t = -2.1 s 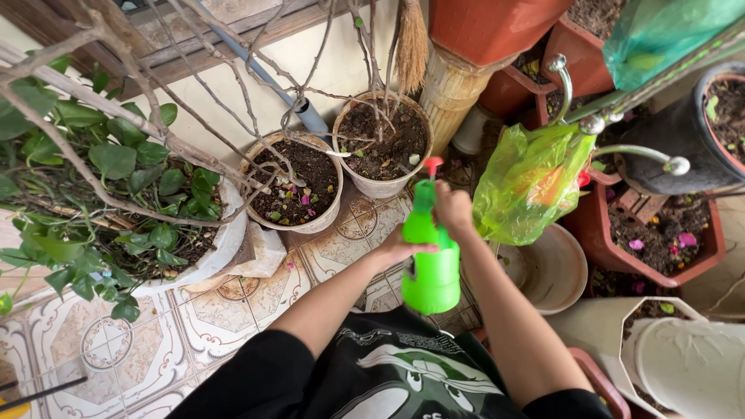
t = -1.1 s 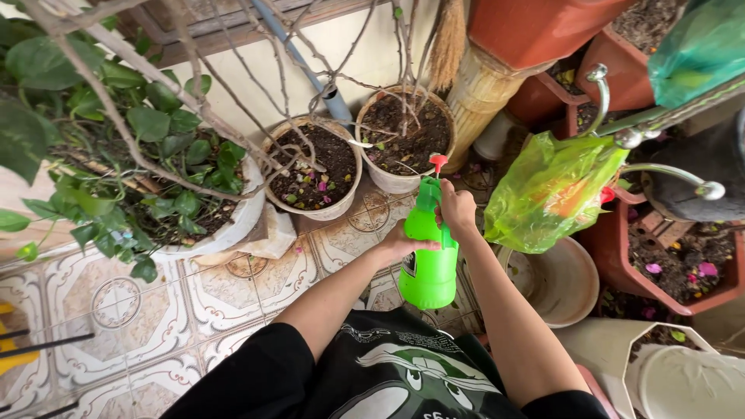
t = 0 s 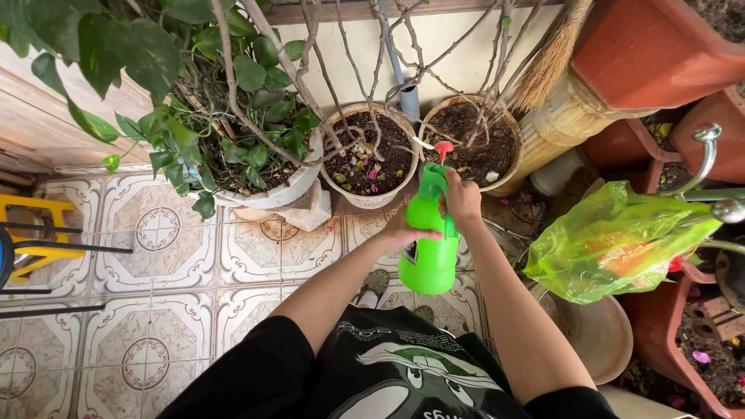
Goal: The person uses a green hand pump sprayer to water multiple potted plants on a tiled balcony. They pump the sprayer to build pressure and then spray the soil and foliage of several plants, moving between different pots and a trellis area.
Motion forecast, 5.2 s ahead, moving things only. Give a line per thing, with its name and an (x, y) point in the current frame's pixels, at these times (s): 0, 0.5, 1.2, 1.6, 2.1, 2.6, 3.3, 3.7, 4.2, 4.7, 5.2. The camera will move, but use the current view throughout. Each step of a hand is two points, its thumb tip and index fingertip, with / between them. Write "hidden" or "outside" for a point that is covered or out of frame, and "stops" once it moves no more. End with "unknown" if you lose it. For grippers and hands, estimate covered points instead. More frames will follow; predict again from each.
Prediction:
green hand pump sprayer: (428, 237) (421, 254) (413, 250) (399, 244) (400, 254) (399, 238) (403, 243) (419, 250) (425, 260) (416, 230) (418, 226)
left hand: (453, 239)/(431, 211) (438, 248)/(419, 228) (425, 248)/(411, 226) (415, 243)/(393, 222) (413, 248)/(388, 233) (413, 239)/(389, 217) (420, 244)/(395, 222) (442, 251)/(420, 218) (443, 259)/(419, 236) (446, 230)/(413, 200) (445, 224)/(412, 199)
right hand: (450, 173)/(440, 195) (431, 184)/(427, 206) (413, 181)/(412, 206) (396, 180)/(396, 204) (390, 186)/(390, 209) (396, 170)/(395, 195) (403, 177)/(401, 204) (432, 184)/(426, 209) (434, 191)/(430, 214) (434, 167)/(428, 191) (435, 163)/(429, 187)

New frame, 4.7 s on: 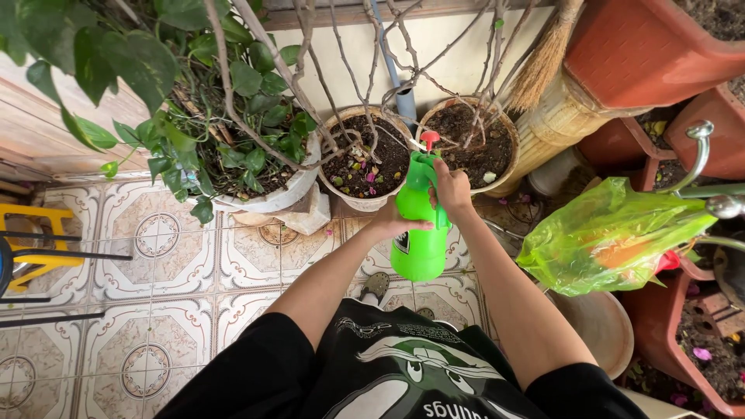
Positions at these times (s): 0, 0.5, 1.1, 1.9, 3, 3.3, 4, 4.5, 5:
green hand pump sprayer: (419, 225) (420, 221) (410, 228) (479, 231) (547, 239) (538, 245) (509, 245) (482, 232) (441, 257)
left hand: (448, 224)/(416, 195) (447, 219)/(415, 194) (429, 230)/(405, 203) (496, 242)/(484, 213) (591, 251)/(562, 209) (584, 256)/(548, 217) (536, 252)/(515, 220) (503, 241)/(485, 208) (466, 264)/(441, 232)
right hand: (438, 163)/(432, 187) (439, 159)/(433, 183) (419, 163)/(413, 188) (516, 174)/(501, 197) (608, 183)/(582, 203) (602, 192)/(576, 211) (547, 183)/(530, 205) (514, 171)/(500, 194) (452, 192)/(446, 216)

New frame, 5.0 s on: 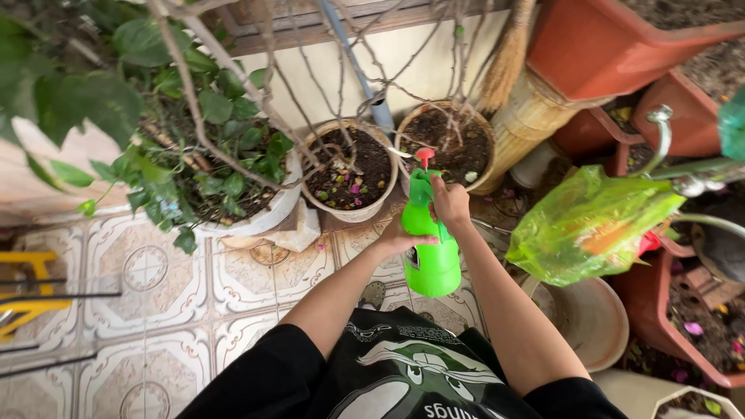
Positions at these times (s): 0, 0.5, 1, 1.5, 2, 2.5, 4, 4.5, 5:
green hand pump sprayer: (430, 240) (354, 271) (258, 263) (271, 233) (317, 186) (530, 130) outside outside outside
left hand: (452, 240)/(428, 217) (367, 271)/(352, 250) (275, 274)/(237, 250) (293, 248)/(249, 215) (340, 204)/(286, 160) (551, 167)/(509, 81) outside outside outside
right hand: (433, 178)/(431, 201) (336, 210)/(343, 237) (228, 213)/(246, 239) (243, 183)/(258, 220) (280, 118)/(306, 172) (629, 41)/(584, 89) outside outside outside

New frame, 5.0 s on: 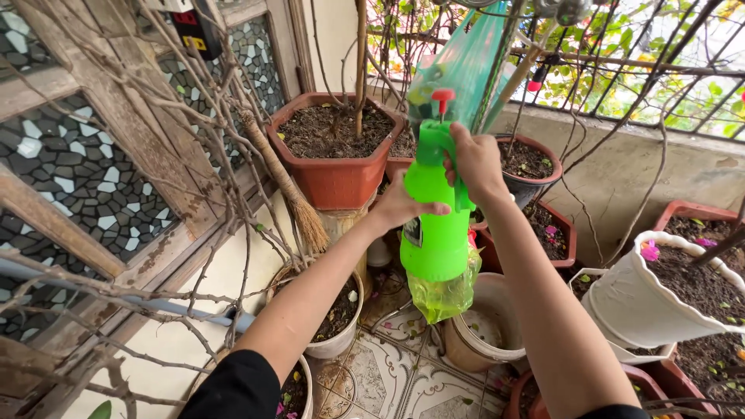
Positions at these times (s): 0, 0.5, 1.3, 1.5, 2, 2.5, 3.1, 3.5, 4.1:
green hand pump sprayer: (435, 207) (382, 208) (377, 208) (400, 208) (512, 248) (581, 246) (585, 226) (637, 197) (703, 167)
left hand: (458, 204)/(425, 171) (414, 205)/(383, 173) (404, 205)/(383, 177) (422, 211)/(411, 183) (533, 257)/(510, 210) (602, 251)/(572, 215) (607, 233)/(574, 202) (654, 211)/(637, 168) outside/(733, 113)
right hand: (453, 122)/(446, 153) (384, 125)/(386, 155) (379, 122)/(380, 152) (411, 123)/(409, 155) (567, 182)/(547, 206) (637, 197)/(617, 209) (624, 177)/(610, 192) (715, 146)/(678, 169) outside/(737, 112)

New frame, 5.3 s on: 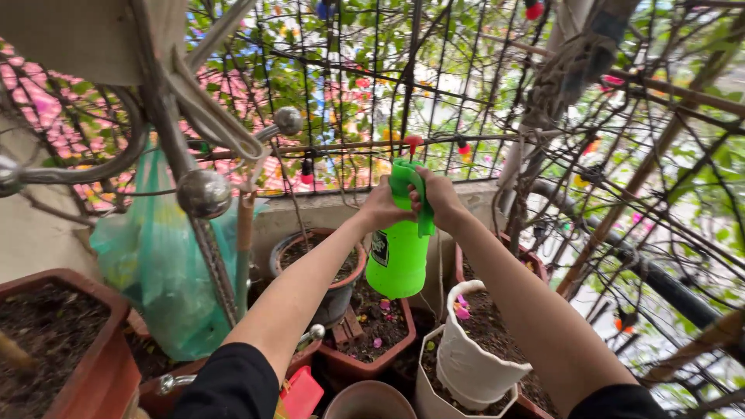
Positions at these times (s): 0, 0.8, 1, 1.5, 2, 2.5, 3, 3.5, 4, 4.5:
green hand pump sprayer: (400, 235) (480, 199) (453, 181) (338, 176) (397, 203) (496, 187) (446, 115) (379, 134) (446, 137) (533, 148)
left hand: (422, 217)/(398, 185) (513, 194)/(496, 147) (483, 173)/(465, 128) (367, 156)/(340, 117) (421, 185)/(400, 152) (534, 177)/(516, 132) (491, 95)/(463, 48) (418, 116)/(382, 71) (485, 116)/(458, 74) (582, 130)/(559, 82)
right hand: (418, 167)/(410, 187) (525, 136)/(508, 158) (494, 115)/(479, 140) (355, 104)/(350, 128) (419, 137)/(411, 159) (550, 114)/(529, 139) (502, 23)/(481, 55) (414, 48)/(402, 78) (490, 53)/(473, 81) (601, 58)/(575, 88)

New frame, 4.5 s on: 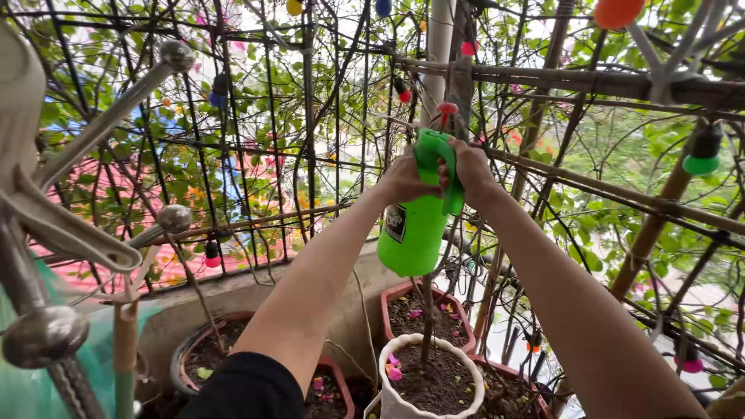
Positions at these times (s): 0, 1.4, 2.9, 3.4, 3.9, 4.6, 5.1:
green hand pump sprayer: (417, 209) (265, 154) (343, 175) (280, 205) (325, 195) (410, 193) (419, 197)
left hand: (448, 192)/(424, 155) (295, 136)/(262, 90) (370, 155)/(342, 116) (309, 177)/(275, 143) (348, 171)/(319, 138) (438, 174)/(412, 142) (442, 180)/(418, 145)
right hand: (448, 136)/(436, 159) (289, 74)/(283, 101) (362, 96)/(356, 121) (294, 123)/(289, 149) (339, 119)/(332, 142) (431, 119)/(422, 141) (440, 121)/(431, 145)

